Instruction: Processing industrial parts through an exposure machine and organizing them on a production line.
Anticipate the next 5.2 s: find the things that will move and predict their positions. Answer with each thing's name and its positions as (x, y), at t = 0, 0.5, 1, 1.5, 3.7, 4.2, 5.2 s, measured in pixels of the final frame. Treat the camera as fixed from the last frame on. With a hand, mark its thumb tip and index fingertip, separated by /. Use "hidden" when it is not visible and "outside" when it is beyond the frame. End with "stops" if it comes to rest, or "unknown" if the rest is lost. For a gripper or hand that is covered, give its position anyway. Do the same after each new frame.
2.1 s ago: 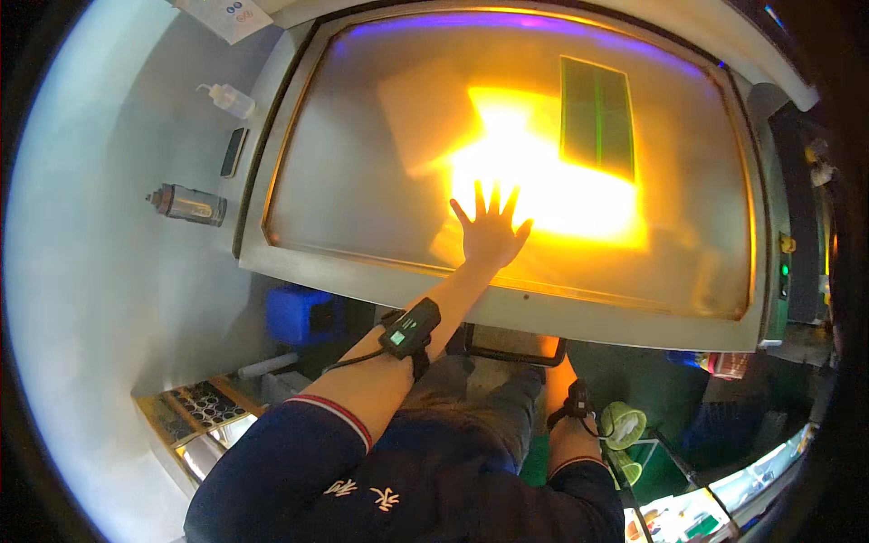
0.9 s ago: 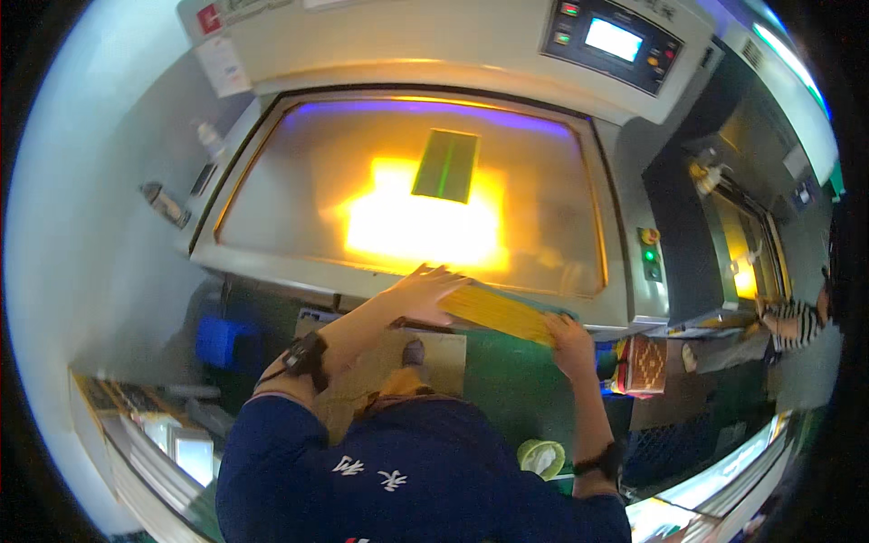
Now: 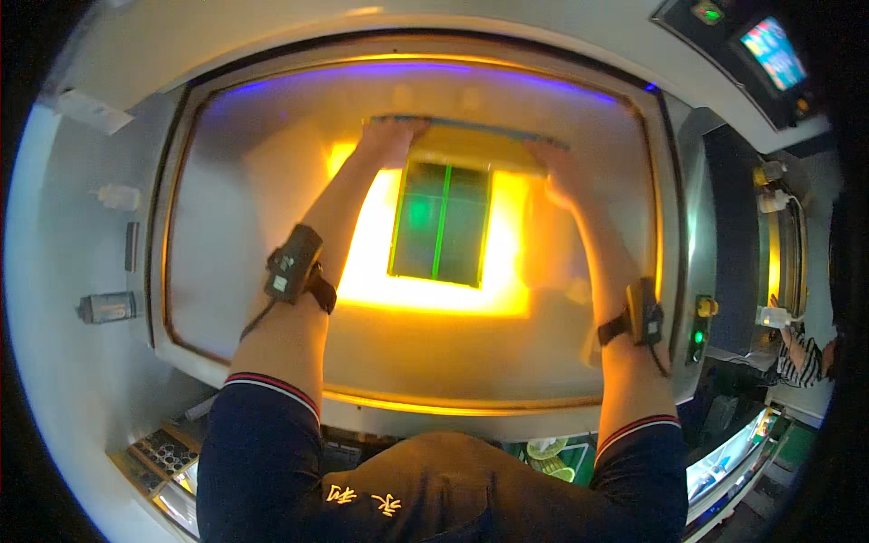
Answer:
yellow squeegee: (468, 144) (461, 111) (433, 339) (454, 319) (322, 458) (400, 346) hidden
left hand: (394, 146)/(416, 125) (389, 110)/(408, 93) (360, 347)/(380, 314) (379, 318)/(400, 291) (340, 495)/(327, 479) (371, 369)/(367, 355) (317, 371)/(316, 376)
right hand: (541, 164)/(522, 140) (529, 125)/(512, 101) (503, 353)/(487, 325) (528, 324)/(513, 300) (680, 341)/(692, 332) (526, 487)/(521, 483) (383, 422)/(381, 424)

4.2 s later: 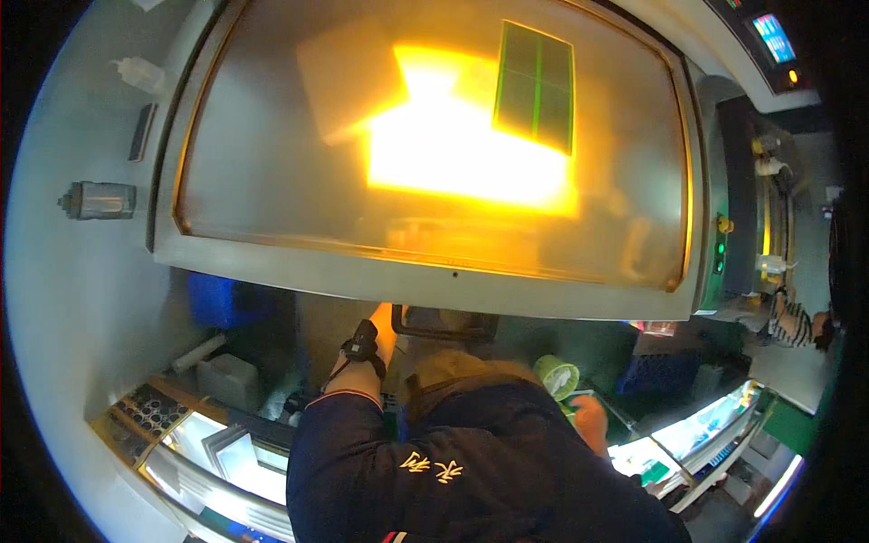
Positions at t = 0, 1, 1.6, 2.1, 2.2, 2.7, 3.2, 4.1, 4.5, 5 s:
white patterned panel: hidden hidden hidden hidden hidden (365, 22) (365, 22) (401, 122) (417, 167) (443, 395)
lower exposure frame lid with black handle: hidden hidden hidden (453, 46) (453, 46) (427, 58) (333, 88) outside outside outside
left hand: (422, 274)/(417, 259) (357, 277)/(355, 282) (378, 287)/(386, 292) (330, 295)/(337, 300) (317, 288)/(323, 294) (233, 282)/(239, 285) (260, 266)/(261, 214) unknown
right hand: (581, 408)/(575, 404) (476, 300)/(471, 305) (434, 243)/(428, 242) (419, 132)/(422, 136) (423, 107)/(428, 110) (435, 215)/(462, 213) (426, 304)/(474, 304) (428, 140)/(456, 138) (432, 171)/(450, 169) (421, 390)/(418, 379)

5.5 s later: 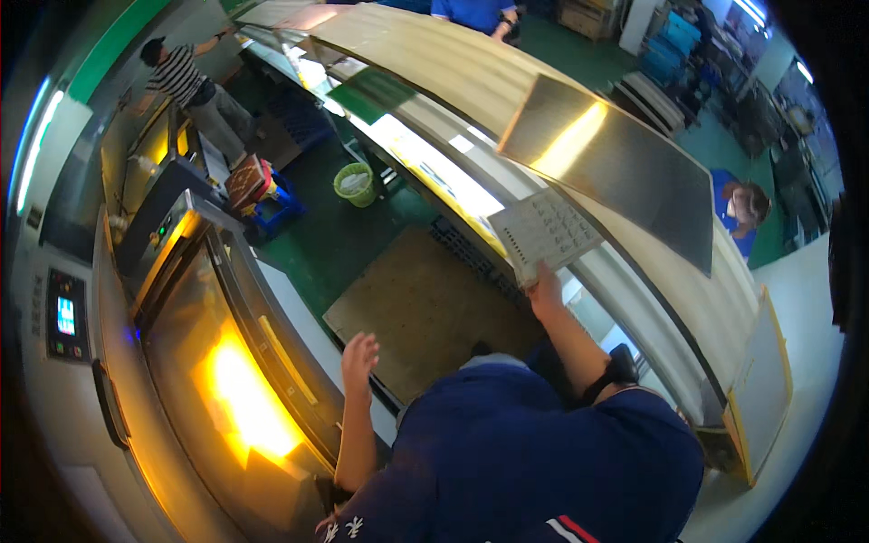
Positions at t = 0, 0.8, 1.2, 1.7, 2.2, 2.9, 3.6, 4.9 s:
large dark glossy panel: (611, 170) (597, 186) (483, 241) (253, 415) (294, 471) (269, 491) stops
lower exposure frame lid with black handle: (136, 434) (136, 434) (136, 434) (136, 434) (136, 434) (157, 453) (249, 410) (248, 411)
left hand: (360, 343)/(363, 335) (492, 220)/(485, 230) (376, 257)/(389, 255) (309, 447)/(313, 438) (323, 471)/(321, 456) (310, 444)/(298, 462) (280, 423)/(272, 438) (293, 386)/(301, 437)
right hand: (538, 260)/(532, 263) (510, 314)/(501, 317) (498, 327)/(491, 330) (414, 347)/(411, 352) (308, 383)/(310, 384) (139, 380)/(123, 373) (317, 341)/(316, 336) (81, 328)/(73, 323)

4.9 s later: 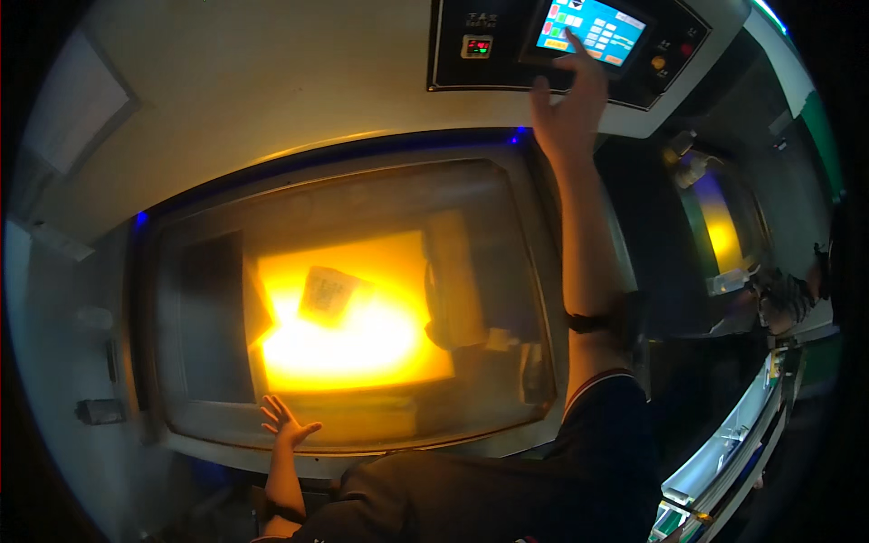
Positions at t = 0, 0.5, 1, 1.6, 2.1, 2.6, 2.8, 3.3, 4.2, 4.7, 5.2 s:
yellow squeegee: hidden hidden hidden hidden hidden (351, 403) (351, 403) (501, 506) (250, 419) (224, 250) (225, 280)
left hand: (323, 428)/(271, 395) (327, 420)/(278, 390) (311, 416)/(286, 372) (305, 424)/(279, 380) (318, 428)/(274, 385) (315, 429)/(270, 385) (315, 428)/(270, 384) (312, 419)/(272, 382) (223, 421)/(221, 399) (194, 266)/(203, 245) (192, 291)/(198, 275)

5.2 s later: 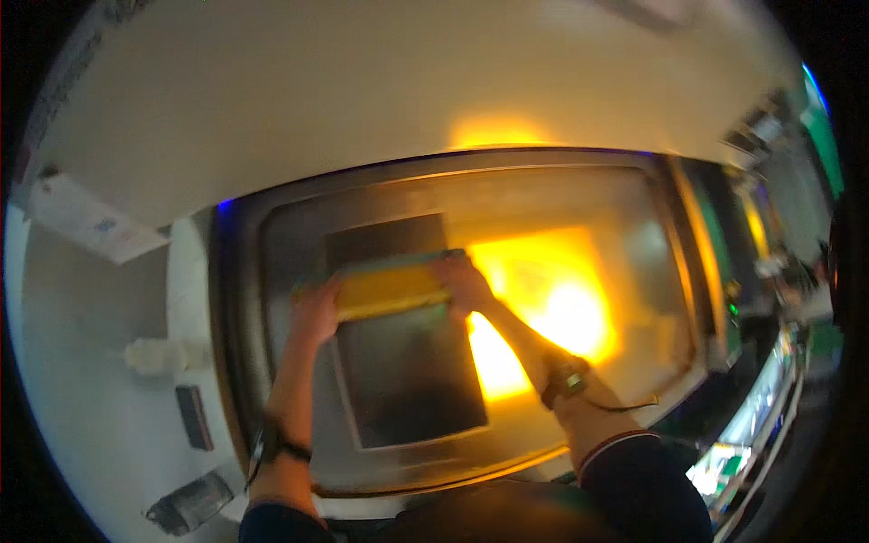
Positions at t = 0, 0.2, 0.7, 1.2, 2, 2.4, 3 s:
yellow squeegee: (387, 286) (426, 452) (469, 452) (404, 241) (471, 465) (514, 414) (543, 406)
left hand: (326, 307)/(332, 283) (368, 465)/(372, 442) (407, 473)/(411, 448) (353, 262)/(362, 234) (412, 496)/(420, 468) (474, 472)/(480, 447) (502, 444)/(495, 422)
right hand: (442, 291)/(429, 272) (479, 427)/(468, 414) (516, 446)/(506, 431) (475, 239)/(453, 220) (521, 460)/(506, 445) (671, 332)/(676, 313) (671, 313)/(682, 293)

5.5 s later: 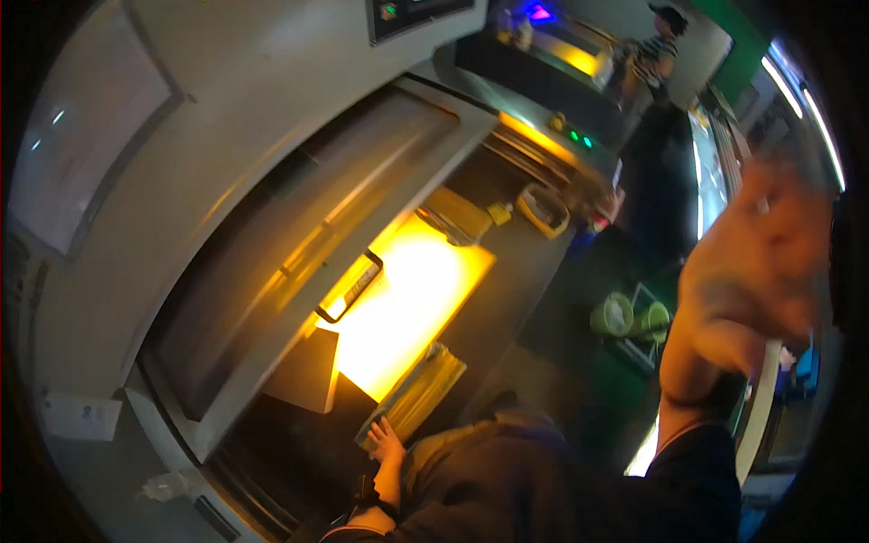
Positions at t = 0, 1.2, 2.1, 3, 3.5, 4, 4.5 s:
green circuit board with center stripe: hidden (375, 234) (440, 258) (460, 270) (550, 316) (707, 388) (716, 383)
upper exposure frame lid with black handle: hidden (430, 234) (325, 199) (325, 199) (325, 199) (325, 199) hidden
left hand: (400, 444)/(381, 422) outside/(495, 501) (466, 339)/(438, 306) (438, 331)/(427, 320) (495, 363)/(500, 363) (616, 365)/(613, 368) (734, 320)/(728, 332)
right hand: (802, 359)/(824, 273) (422, 290)/(415, 269) (475, 277)/(503, 256) (471, 302)/(481, 289) (565, 341)/(560, 346) (685, 405)/(677, 401) (614, 538)/(622, 523)

